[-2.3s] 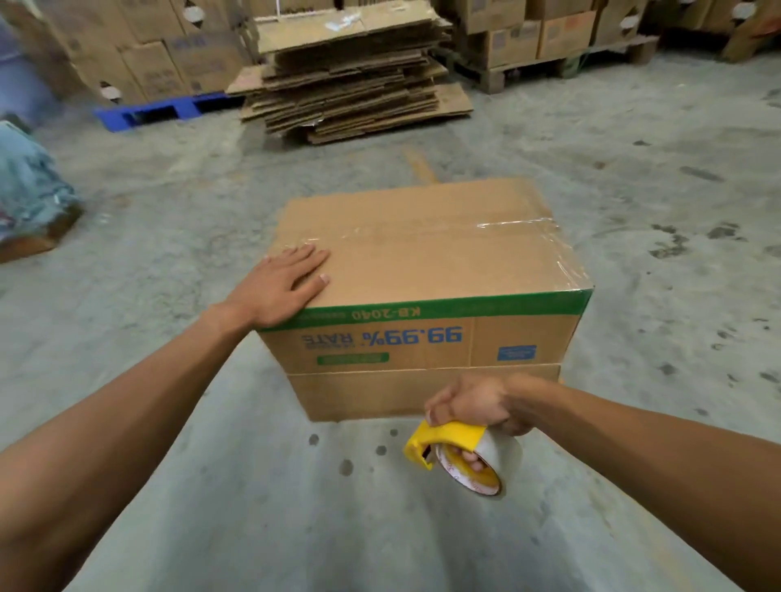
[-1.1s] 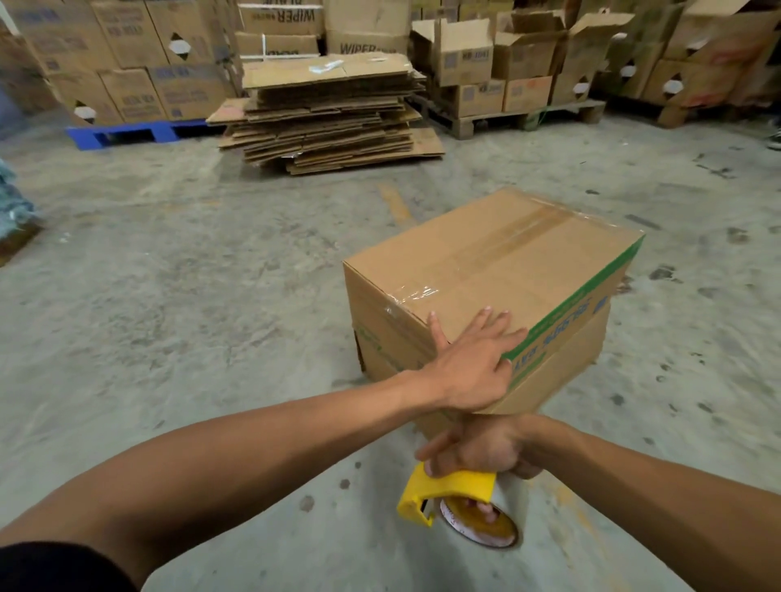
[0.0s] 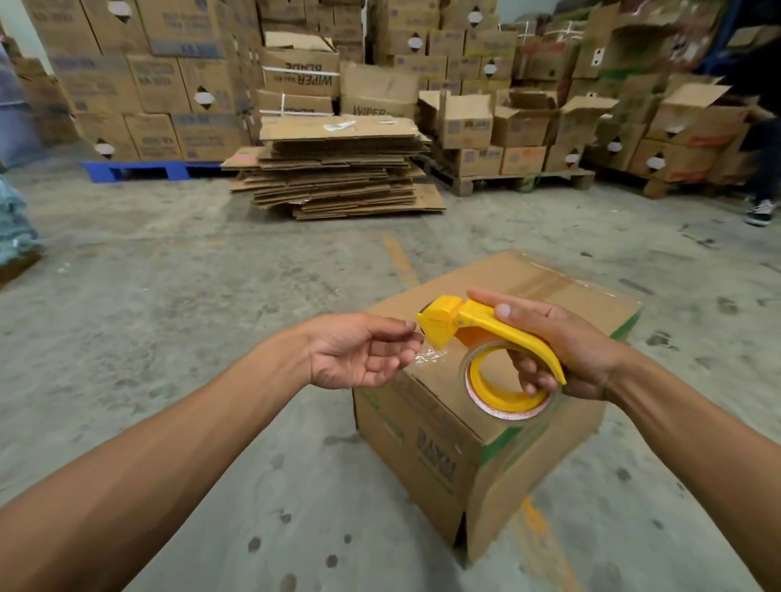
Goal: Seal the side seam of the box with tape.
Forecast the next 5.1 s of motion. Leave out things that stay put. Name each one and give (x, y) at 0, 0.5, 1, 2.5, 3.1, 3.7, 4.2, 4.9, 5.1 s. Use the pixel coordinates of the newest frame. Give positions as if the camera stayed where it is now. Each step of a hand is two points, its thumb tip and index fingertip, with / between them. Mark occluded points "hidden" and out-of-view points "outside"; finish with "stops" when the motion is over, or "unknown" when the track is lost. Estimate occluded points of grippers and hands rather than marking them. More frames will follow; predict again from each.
yellow tape dispenser: (494, 356) (509, 346) (528, 379) (448, 371) (451, 373) (506, 433) (520, 448) (575, 497) (612, 523)
left hand: (416, 330)/(422, 343) (438, 326)/(445, 345) (371, 305)/(374, 310) (353, 278)/(357, 284) (403, 326)/(415, 306) (443, 362)/(461, 338) (449, 369)/(472, 348) (508, 403)/(528, 378) (505, 401)/(529, 377)
right hand: (495, 309)/(463, 293) (508, 300)/(475, 284) (504, 330)/(479, 314) (422, 335)/(418, 325) (429, 333)/(420, 325) (478, 386)/(465, 370) (496, 398)/(483, 379) (543, 443)/(519, 414) (573, 466)/(545, 433)

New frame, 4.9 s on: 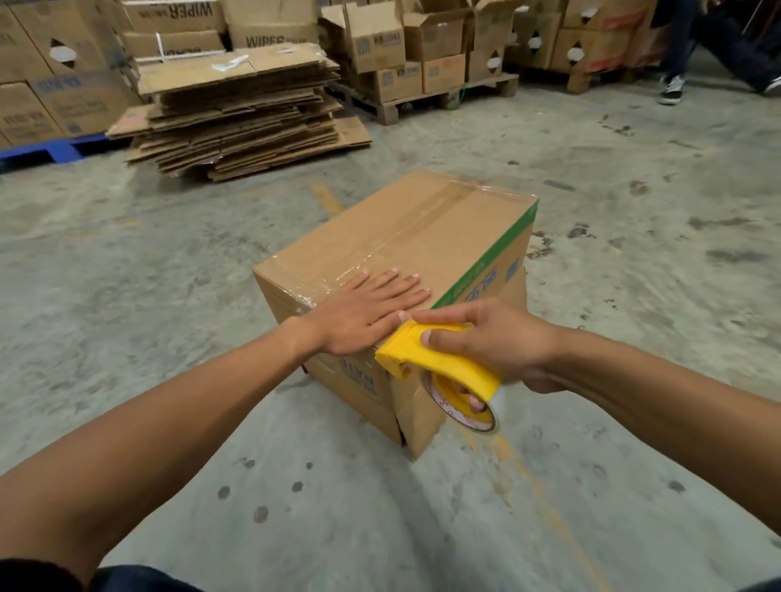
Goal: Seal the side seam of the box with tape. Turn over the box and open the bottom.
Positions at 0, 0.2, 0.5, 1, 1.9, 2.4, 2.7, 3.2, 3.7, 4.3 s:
cardboard box with green stripe: (405, 295) (405, 295) (405, 295) (405, 295) (405, 295) (396, 302) (375, 302) (375, 322) (367, 328) (283, 335)
yellow tape dispenser: (442, 372) (471, 385) (451, 428) (464, 470) (429, 499) (424, 477) stops
left hand: (406, 311)/(427, 285) (405, 311)/(427, 285) (402, 314)/(425, 284) (410, 343)/(419, 280) (410, 338)/(418, 296) (305, 336)/(317, 302) (240, 305)/(218, 283) (241, 271)/(230, 271) (236, 276)/(209, 258) (153, 380)/(64, 351)
right hand: (420, 336)/(403, 317) (444, 348)/(427, 328) (438, 395)/(447, 410) (433, 457)/(425, 439) (421, 482)/(403, 478) (453, 236)/(451, 214) (461, 237)/(472, 221) (451, 233)/(472, 215) (441, 236)/(470, 213) (386, 270)/(402, 229)

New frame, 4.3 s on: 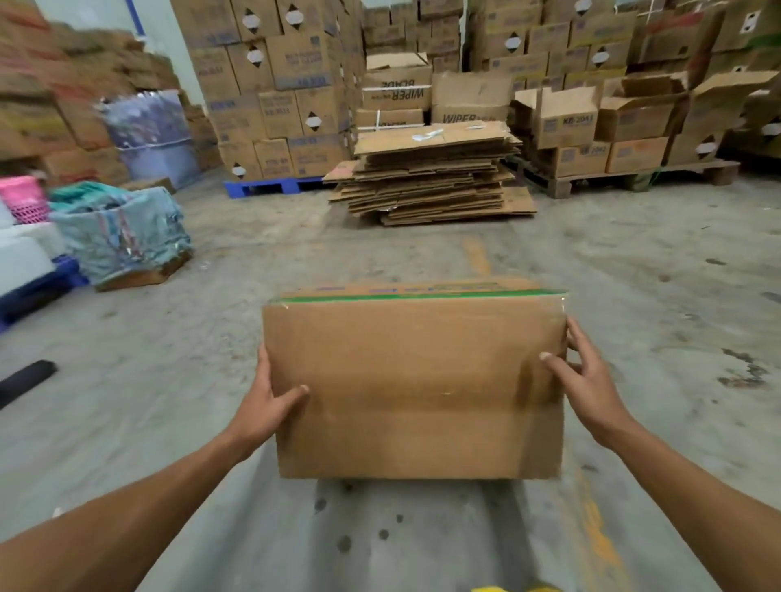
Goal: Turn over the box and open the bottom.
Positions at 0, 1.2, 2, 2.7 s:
cardboard box with green stripe: (417, 381) (414, 372) (401, 332) (398, 353)
left hand: (310, 383)/(264, 338) (311, 341)/(298, 337) (307, 380)/(266, 338) (313, 412)/(282, 394)
right hand: (538, 351)/(565, 314) (506, 334)/(514, 323) (499, 367)/(536, 320) (492, 405)/(508, 375)

